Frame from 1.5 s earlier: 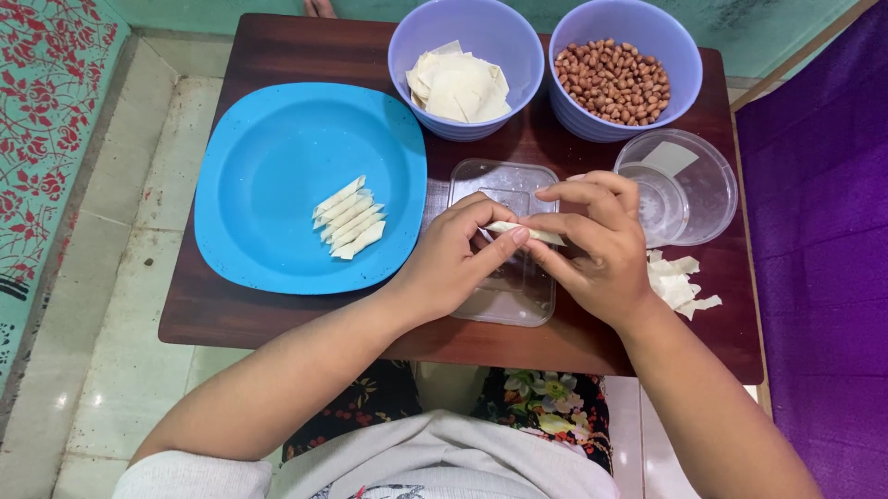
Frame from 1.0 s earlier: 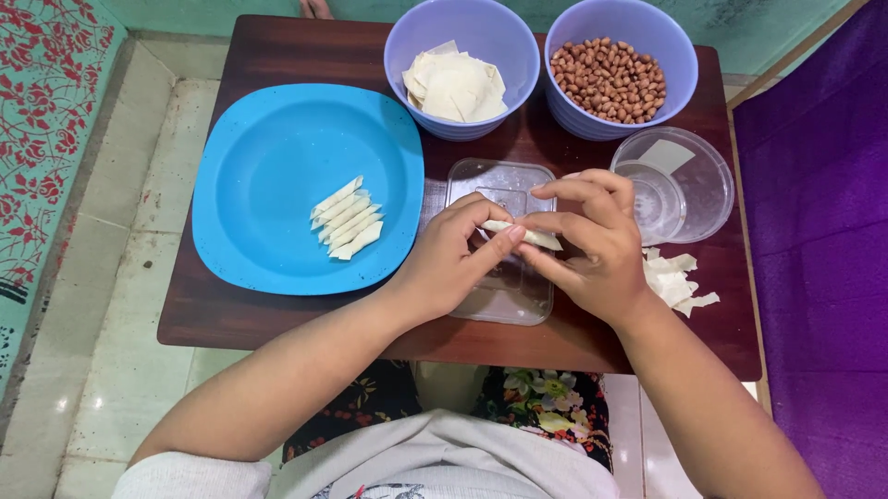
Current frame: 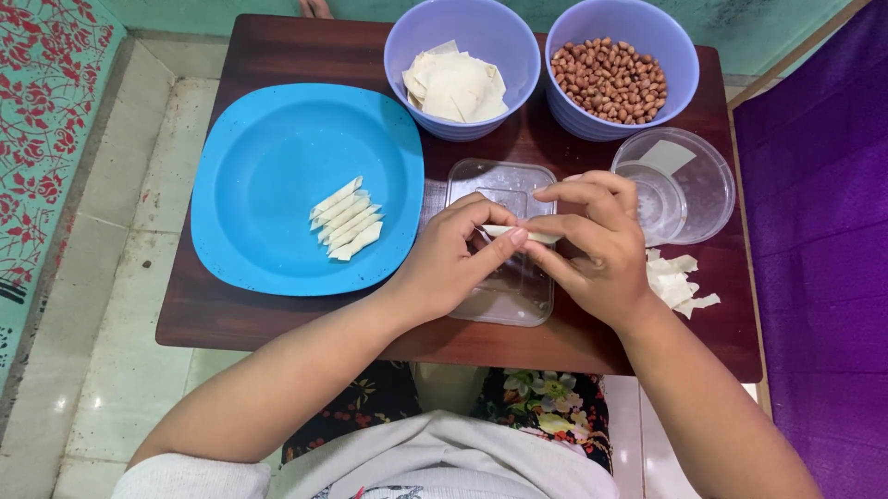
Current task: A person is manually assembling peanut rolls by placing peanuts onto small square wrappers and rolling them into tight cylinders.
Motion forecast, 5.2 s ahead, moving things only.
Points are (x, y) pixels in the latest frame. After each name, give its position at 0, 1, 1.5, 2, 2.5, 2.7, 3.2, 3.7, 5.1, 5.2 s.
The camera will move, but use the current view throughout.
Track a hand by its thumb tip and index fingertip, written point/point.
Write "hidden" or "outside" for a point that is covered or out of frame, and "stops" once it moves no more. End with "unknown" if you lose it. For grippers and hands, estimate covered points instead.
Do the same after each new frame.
rolled white wrapper with peanut filling: (522, 233) (511, 224) (351, 182) (325, 180) (328, 185) (328, 188) (325, 192) (323, 195) (337, 208) (337, 208)
left hand: (519, 236)/(518, 235) (501, 234)/(507, 197) (333, 198)/(330, 167) (314, 196)/(322, 170) (320, 194)/(324, 182) (316, 195)/(321, 186) (317, 199)/(321, 191) (308, 244)/(307, 192) (384, 209)/(381, 186) (426, 181)/(421, 163)
right hand: (521, 233)/(526, 223) (519, 238)/(519, 222) (351, 193)/(354, 185) (341, 181)/(338, 175) (345, 178)/(341, 170) (349, 177)/(340, 173) (346, 182)/(335, 178) (352, 181)/(339, 172) (415, 129)/(400, 112) (467, 84)/(463, 66)

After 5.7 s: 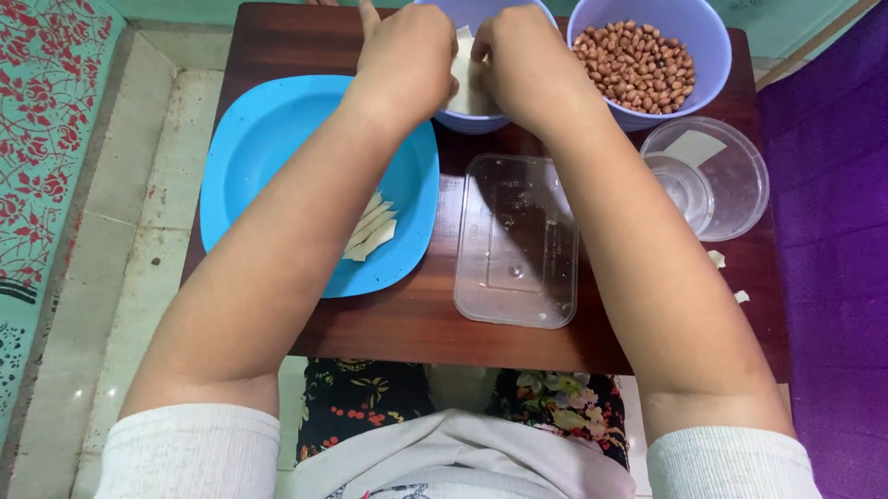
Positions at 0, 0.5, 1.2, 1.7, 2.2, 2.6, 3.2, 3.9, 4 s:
small square white wrapper: (469, 76) (463, 78) (463, 76) (475, 40) (507, 175) (514, 228) (508, 253) stops
left hand: (436, 79)/(434, 75) (441, 68)/(446, 56) (437, 56)/(441, 54) (466, 16)/(472, 7) (493, 188)/(502, 160) (495, 232)/(500, 234) (493, 250)/(493, 229) (496, 266)/(490, 240) (497, 264)/(489, 235)
right hand: (489, 68)/(483, 58) (488, 82)/(476, 52) (486, 80)/(474, 49) (480, 52)/(487, 28) (526, 181)/(521, 170) (537, 239)/(533, 234) (534, 253)/(521, 237) (518, 271)/(516, 245) (525, 267)/(523, 242)

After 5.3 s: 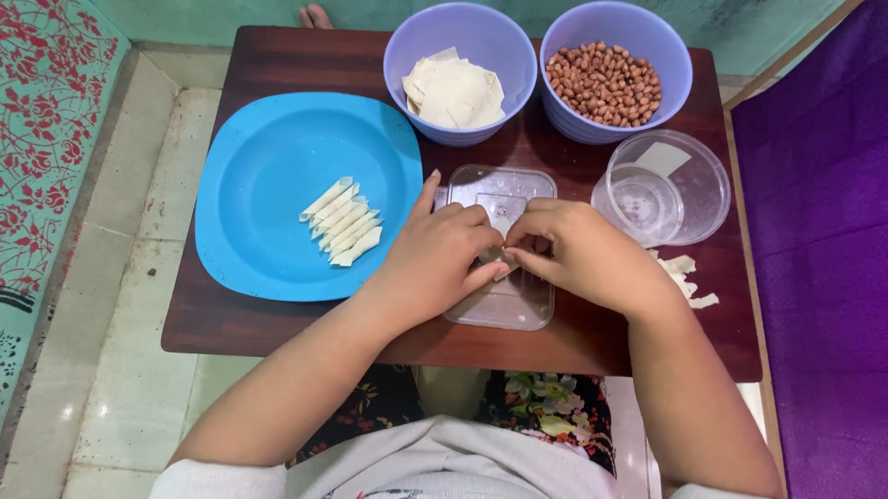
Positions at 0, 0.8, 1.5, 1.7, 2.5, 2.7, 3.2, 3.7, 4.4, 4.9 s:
left hand: (501, 268)/(492, 246) (607, 55)/(602, 61) (599, 58)/(598, 66) (627, 53)/(621, 49) (508, 248)/(507, 248) (496, 259)/(499, 255) (488, 261)/(492, 257) (488, 264)/(492, 260) (495, 263)/(499, 262) (497, 265)/(498, 264)
right hand: (520, 256)/(513, 247) (637, 76)/(629, 64) (621, 83)/(629, 64) (650, 61)/(655, 36) (519, 258)/(511, 245) (517, 262)/(507, 254) (510, 270)/(505, 260) (513, 271)/(507, 261) (521, 293)/(519, 274) (521, 284)/(517, 273)

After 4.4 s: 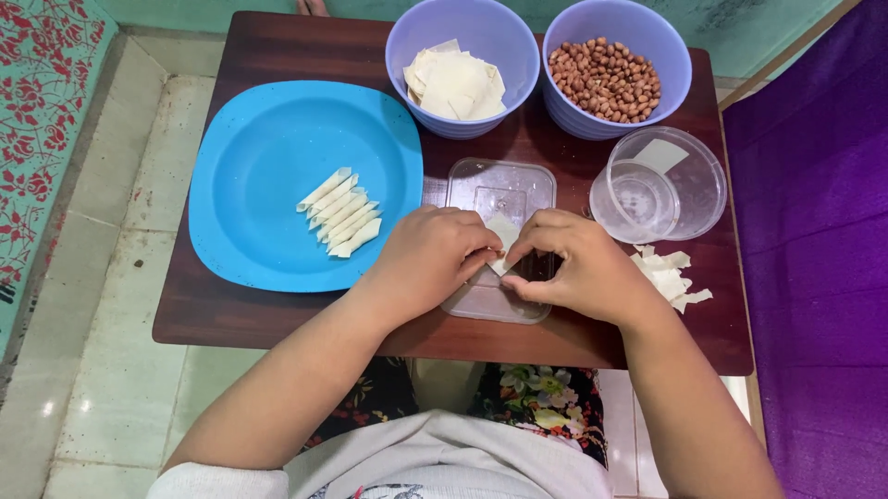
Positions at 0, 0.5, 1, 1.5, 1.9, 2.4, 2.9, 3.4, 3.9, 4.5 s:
right hand: (516, 284)/(514, 265) (515, 275)/(512, 264) (513, 277)/(511, 269) (513, 265)/(515, 261) (513, 270)/(515, 243) (511, 264)/(511, 251) (508, 270)/(512, 251) (506, 257)/(513, 255) (507, 261)/(512, 253) (509, 267)/(514, 243)

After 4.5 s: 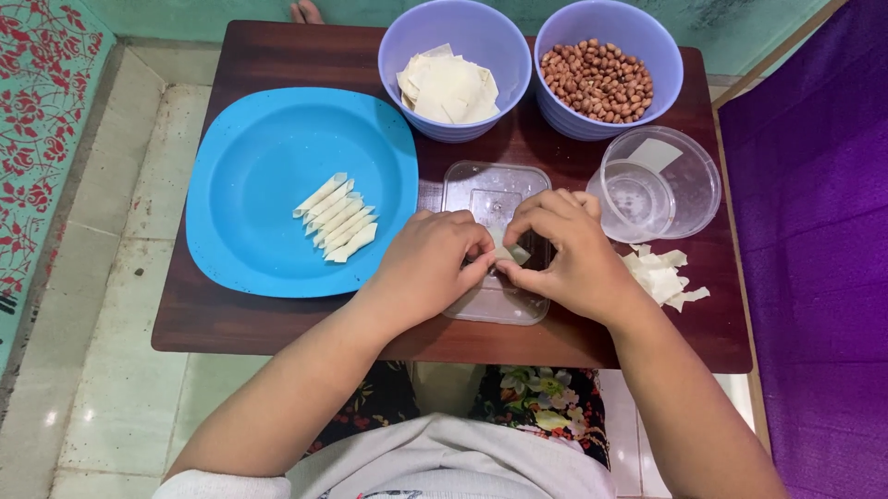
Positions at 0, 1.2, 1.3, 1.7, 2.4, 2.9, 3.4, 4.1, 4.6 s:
left hand: (487, 258)/(480, 261) (485, 261)/(481, 259) (484, 260)/(481, 260) (486, 264)/(485, 259) (485, 256)/(481, 257) (486, 257)/(486, 252) (487, 254)/(487, 252) (487, 250)/(487, 248) (489, 251)/(489, 243)

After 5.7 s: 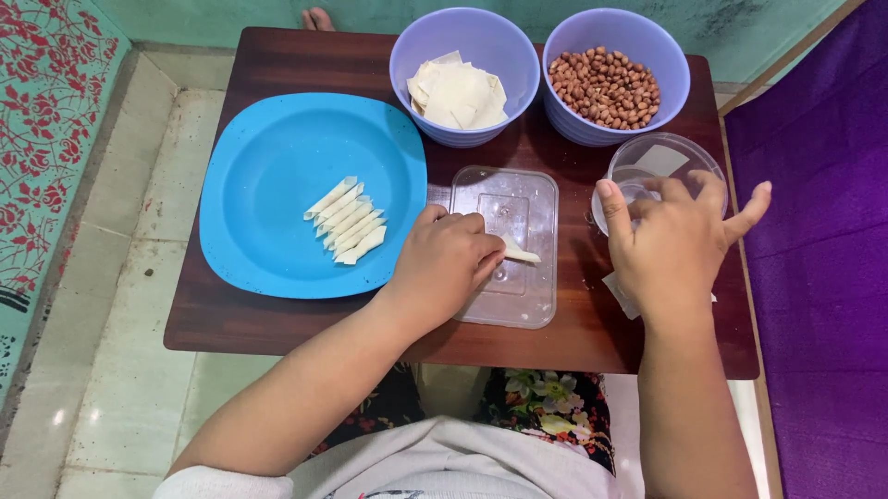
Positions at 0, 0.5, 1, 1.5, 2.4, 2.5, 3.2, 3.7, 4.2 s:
right hand: (601, 179)/(633, 207) (624, 172)/(628, 187) (544, 242)/(519, 241) (536, 257)/(506, 247) (535, 252)/(521, 251) (535, 254)/(524, 251) (514, 257)/(513, 247) stops

